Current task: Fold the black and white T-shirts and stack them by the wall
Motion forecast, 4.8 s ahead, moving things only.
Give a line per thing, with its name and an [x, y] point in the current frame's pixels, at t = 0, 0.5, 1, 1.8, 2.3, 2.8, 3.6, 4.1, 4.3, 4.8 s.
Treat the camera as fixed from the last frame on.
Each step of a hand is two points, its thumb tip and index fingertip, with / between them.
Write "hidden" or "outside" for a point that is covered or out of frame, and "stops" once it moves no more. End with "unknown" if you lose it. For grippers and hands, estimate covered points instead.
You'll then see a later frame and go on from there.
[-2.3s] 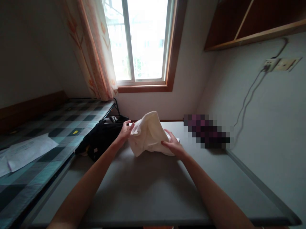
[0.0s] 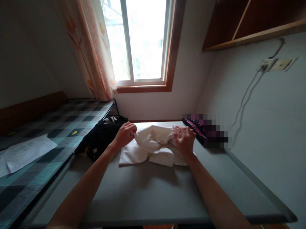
white T-shirt: [153, 146] [155, 139] [151, 143] [151, 154] [113, 113] [121, 129] [102, 133] stops
black T-shirt with pink lettering: [206, 130] [206, 130] [206, 130] [206, 130] [208, 128] [209, 131] [168, 135] [170, 139] [163, 132] [162, 141]
left hand: [132, 133]/[134, 134] [120, 121]/[118, 124] [125, 119]/[126, 117] [148, 143]/[148, 132] [110, 117]/[98, 103] [126, 132]/[122, 122] [156, 161]/[159, 148] [150, 138]/[148, 137] [132, 118]/[130, 118] [128, 119]/[126, 112]
right hand: [175, 131]/[176, 127] [197, 126]/[197, 128] [178, 131]/[178, 125] [164, 139]/[159, 134] [197, 130]/[200, 126] [203, 132]/[202, 131] [192, 126]/[190, 125] [174, 142]/[172, 135] [189, 135]/[184, 130] [176, 136]/[175, 130]

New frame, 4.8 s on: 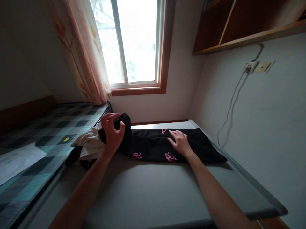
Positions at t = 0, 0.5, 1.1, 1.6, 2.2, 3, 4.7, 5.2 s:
black T-shirt with pink lettering: [158, 144] [161, 142] [160, 142] [167, 148] [165, 151] [162, 145] [82, 101] [106, 130]
left hand: [122, 123]/[120, 117] [145, 151]/[153, 138] [140, 146]/[147, 148] [125, 132]/[129, 135] [146, 162]/[146, 146] [125, 123]/[128, 125] [80, 107]/[61, 100] [111, 144]/[102, 123]
right hand: [171, 137]/[170, 132] [161, 146]/[163, 152] [171, 132]/[172, 129] [212, 133]/[214, 131] [181, 140]/[177, 137] [201, 126]/[200, 128] [173, 132]/[166, 133] [167, 136]/[163, 137]

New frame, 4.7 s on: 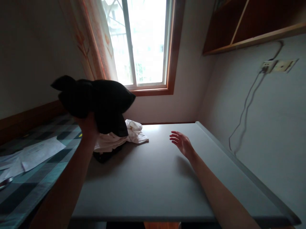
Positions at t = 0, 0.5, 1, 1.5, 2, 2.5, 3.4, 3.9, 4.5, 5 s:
black T-shirt with pink lettering: [98, 102] [115, 127] [114, 125] [113, 129] [110, 133] [104, 133] stops
left hand: [97, 107]/[82, 100] [119, 140]/[112, 121] [122, 134]/[112, 120] [119, 117]/[109, 108] [131, 133]/[122, 120] [128, 127]/[117, 118] [149, 152]/[147, 142] unknown
right hand: [177, 132]/[171, 133] [171, 136]/[168, 137] [168, 138]/[167, 139] [168, 140]/[167, 140] [168, 140]/[167, 140] [171, 139]/[170, 139] [173, 141]/[177, 135] unknown

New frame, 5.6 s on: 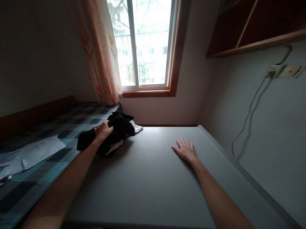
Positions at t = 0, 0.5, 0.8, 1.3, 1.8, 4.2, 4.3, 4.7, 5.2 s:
black T-shirt with pink lettering: [117, 126] [133, 115] [164, 150] [163, 153] [168, 155] [163, 153] [163, 164] [163, 168] [164, 171]

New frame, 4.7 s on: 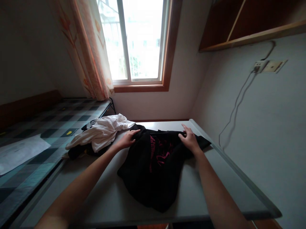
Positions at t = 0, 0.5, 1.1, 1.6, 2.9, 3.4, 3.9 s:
black T-shirt with pink lettering: [156, 163] [157, 165] [161, 167] [162, 167] [160, 167] [160, 167] [163, 169]
left hand: [135, 140]/[141, 131] [133, 144]/[137, 137] [137, 143]/[135, 145] [141, 139]/[139, 135] [135, 142]/[136, 139] [137, 152]/[140, 146] [124, 139]/[129, 132]
right hand: [182, 134]/[181, 125] [178, 139]/[177, 139] [187, 135]/[186, 131] [180, 138]/[180, 135] [178, 142]/[174, 129] [174, 148]/[175, 137] [180, 137]/[181, 135]

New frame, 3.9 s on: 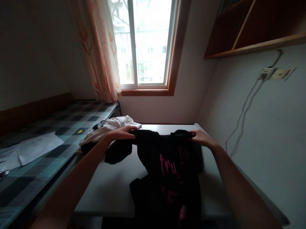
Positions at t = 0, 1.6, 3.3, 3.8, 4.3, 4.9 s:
black T-shirt with pink lettering: [168, 169] [180, 165] [175, 164] stops
left hand: [133, 138]/[137, 133] [146, 128]/[147, 128] [151, 135]/[149, 132] [155, 142]/[151, 134] [156, 141]/[153, 134] [133, 134]/[132, 130]
right hand: [185, 139]/[186, 138] [209, 132]/[207, 131] [208, 133]/[212, 137] [216, 141]/[219, 143] unknown

